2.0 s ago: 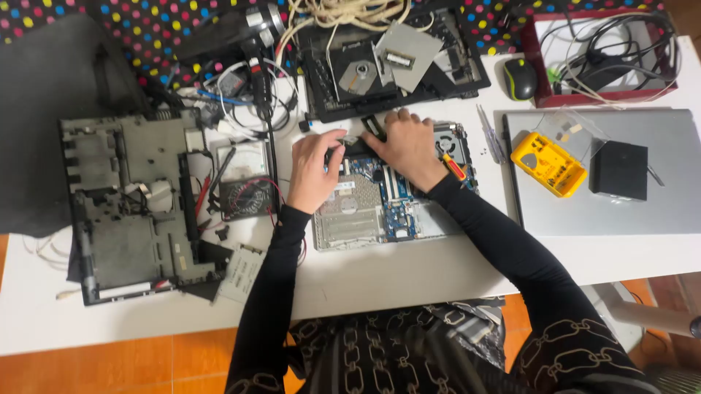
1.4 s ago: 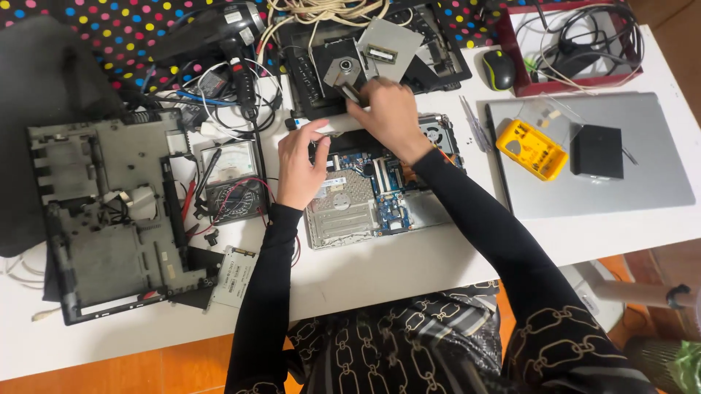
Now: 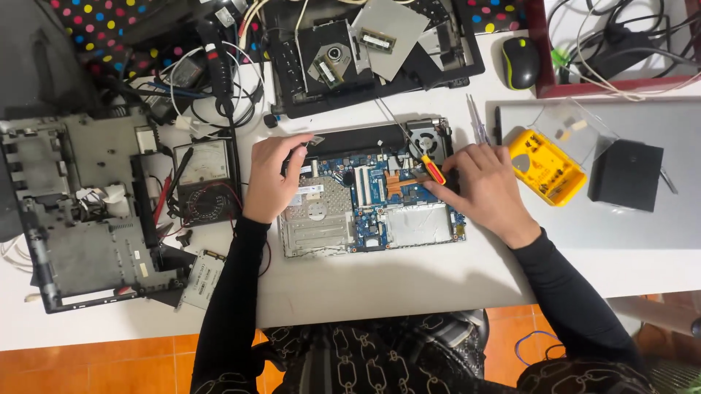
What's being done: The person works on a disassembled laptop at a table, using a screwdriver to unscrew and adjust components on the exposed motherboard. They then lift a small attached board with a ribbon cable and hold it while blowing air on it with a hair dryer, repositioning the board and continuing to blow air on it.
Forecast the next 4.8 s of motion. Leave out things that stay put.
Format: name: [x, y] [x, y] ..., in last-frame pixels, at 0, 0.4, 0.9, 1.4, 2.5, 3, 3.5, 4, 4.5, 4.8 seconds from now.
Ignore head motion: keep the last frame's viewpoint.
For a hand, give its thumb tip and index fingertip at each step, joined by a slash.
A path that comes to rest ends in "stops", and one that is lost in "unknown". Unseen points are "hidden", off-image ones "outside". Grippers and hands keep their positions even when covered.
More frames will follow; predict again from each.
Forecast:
red and yellow screwdriver: [425, 160] [426, 158] [469, 144] [527, 141] [534, 136] [603, 125] [621, 120] [611, 122] [578, 131] [569, 122]
small board with white ribbon cable: [315, 140] [314, 144] [316, 148] [326, 164] [284, 126] hidden hidden hidden [276, 142] [276, 142]
left hand: [304, 150]/[310, 139] [303, 152]/[309, 142] [304, 155]/[311, 146] [342, 189]/[333, 160] [297, 178]/[302, 130] [325, 185]/[320, 152] [326, 185]/[319, 159] [324, 186]/[319, 157] outside [527, 391]/[567, 372]
right hand: [429, 187]/[450, 171] [439, 178]/[453, 169] [491, 150]/[501, 155] [581, 123]/[561, 132] [586, 136]/[563, 128] [664, 132]/[647, 110] [686, 130]/[660, 108] [668, 131]/[653, 108] [651, 152]/[612, 151] [624, 141]/[593, 125]

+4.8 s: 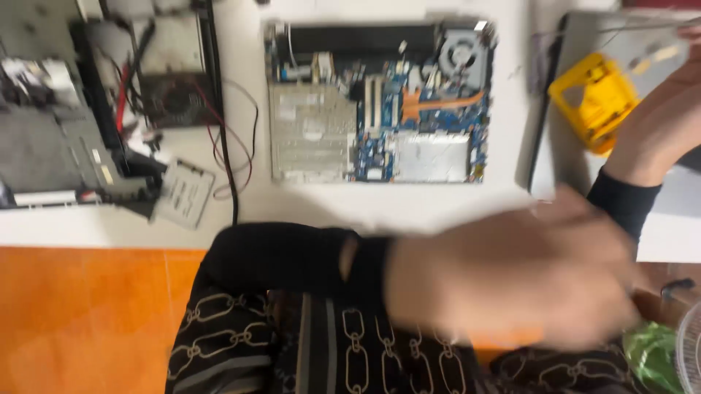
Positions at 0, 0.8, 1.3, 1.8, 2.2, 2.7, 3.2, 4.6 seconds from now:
red and yellow screwdriver: [666, 30] outside outside outside outside outside outside outside
left hand: [561, 331]/[618, 317] [480, 148]/[469, 67] [492, 147]/[476, 67] [489, 146]/[475, 67] [487, 146]/[476, 65] [487, 142]/[479, 62] [483, 138]/[476, 63] [479, 131]/[474, 58]
right hand: outside/[695, 37] outside outside outside outside outside outside outside

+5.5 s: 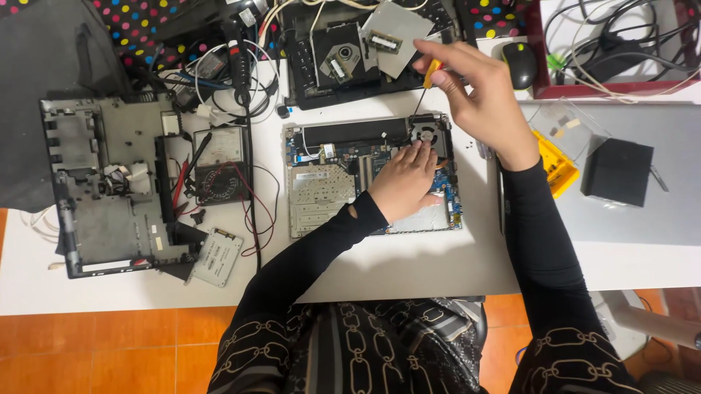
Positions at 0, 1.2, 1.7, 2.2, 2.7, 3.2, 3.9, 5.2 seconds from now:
left hand: [438, 202]/[430, 152] [434, 205]/[428, 155] [434, 207]/[428, 157] [433, 208]/[427, 156] [431, 192]/[418, 160] [427, 195]/[419, 157] [425, 205]/[418, 155] [422, 207]/[414, 156]
right hand: [431, 73]/[419, 42] [418, 90]/[416, 63] [419, 88]/[419, 58] [422, 80]/[415, 47] [430, 79]/[420, 51] [424, 85]/[420, 47] [423, 83]/[419, 51] [413, 92]/[417, 55]

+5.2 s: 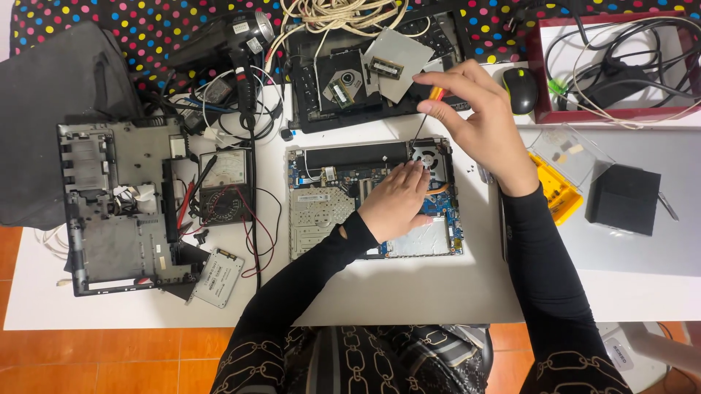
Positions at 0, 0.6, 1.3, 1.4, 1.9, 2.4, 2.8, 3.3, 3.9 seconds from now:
right hand: [417, 111]/[420, 76] [419, 112]/[419, 79] [424, 109]/[423, 74] [421, 110]/[422, 78] [422, 106]/[421, 79] [431, 98]/[429, 64] [419, 108]/[421, 86] [415, 112]/[422, 90] [422, 108]/[424, 83]

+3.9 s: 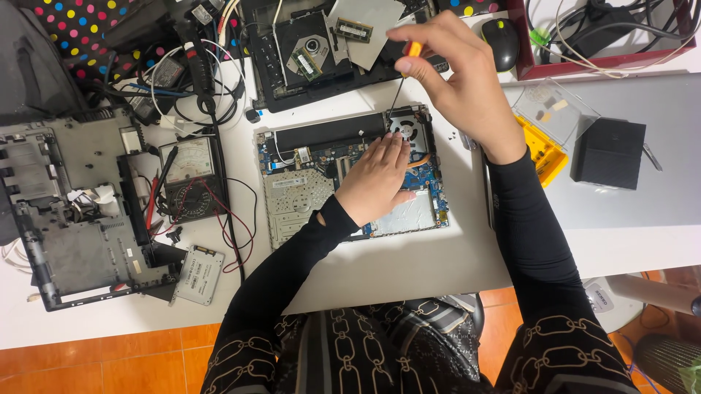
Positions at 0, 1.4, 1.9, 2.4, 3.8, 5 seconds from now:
red and yellow screwdriver: [411, 54] [411, 55] [416, 52] [492, 40] [439, 58] [245, 109]
left hand: [413, 196]/[402, 142] [412, 196]/[400, 142] [411, 196]/[400, 143] [416, 146]/[410, 130] [316, 139]/[313, 112] [286, 179]/[251, 129]
right hand: [395, 68]/[395, 38] [406, 54]/[401, 27] [415, 47]/[408, 18] [510, 11]/[503, 10] [571, 34]/[573, 42] [233, 111]/[231, 89]

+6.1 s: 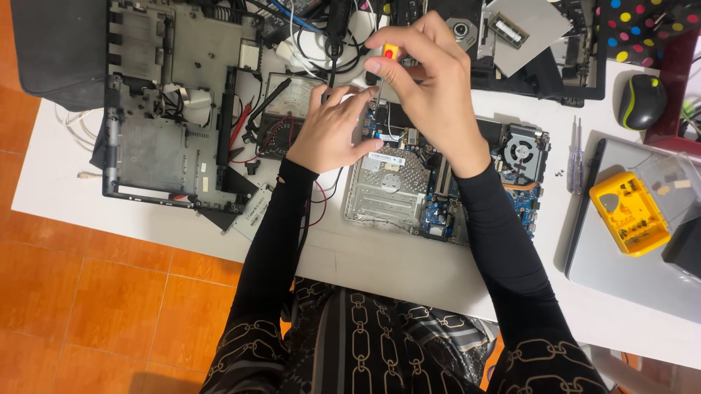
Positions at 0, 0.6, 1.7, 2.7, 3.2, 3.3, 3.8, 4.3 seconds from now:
left hand: [381, 146]/[375, 89] [373, 144]/[372, 91] [368, 141]/[372, 90] [370, 120]/[364, 113] [371, 121]/[363, 107] [371, 122]/[363, 106] [377, 143]/[363, 101] [371, 144]/[362, 101]
right hand: [368, 63]/[373, 44] [382, 66]/[375, 49] [381, 64]/[380, 33] [386, 66]/[376, 21] [389, 61]/[378, 20] [388, 61]/[380, 23] [375, 67]/[368, 35] [380, 68]/[370, 17]

